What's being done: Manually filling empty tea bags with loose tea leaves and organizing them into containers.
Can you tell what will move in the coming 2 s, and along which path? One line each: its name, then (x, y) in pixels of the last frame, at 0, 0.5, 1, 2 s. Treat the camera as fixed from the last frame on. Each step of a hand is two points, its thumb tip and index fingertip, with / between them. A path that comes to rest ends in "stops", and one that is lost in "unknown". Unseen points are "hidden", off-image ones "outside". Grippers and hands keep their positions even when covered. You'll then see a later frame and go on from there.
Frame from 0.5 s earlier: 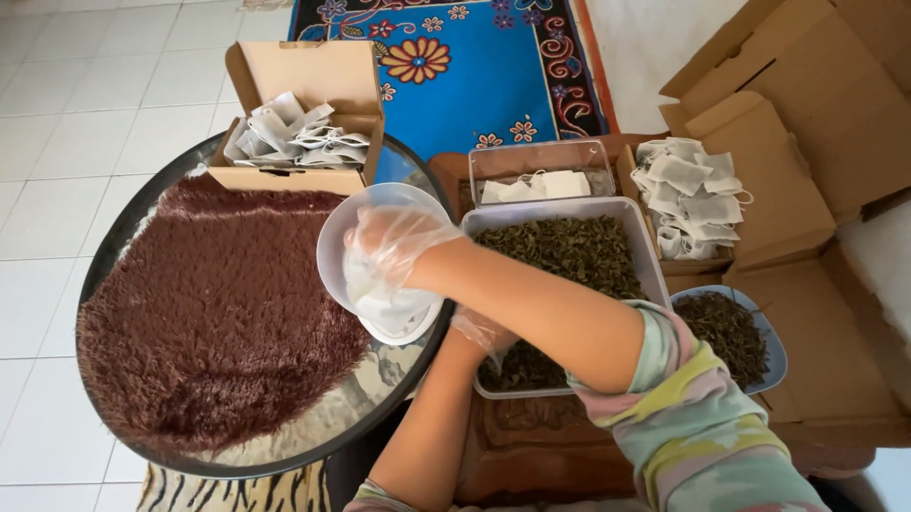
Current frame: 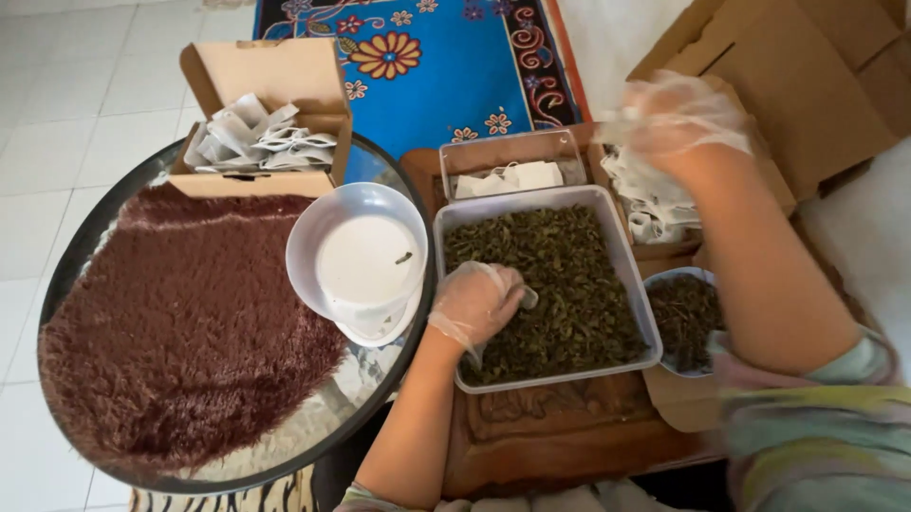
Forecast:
bunch of filled white tea bags: (641, 146) (661, 160) (652, 168) (654, 173)
small white tea bag: (527, 297) (530, 299) (531, 299) (516, 276)
right hand: (608, 128)/(615, 140) (654, 148)/(658, 124) (616, 196)/(609, 167) (533, 290)/(523, 270)

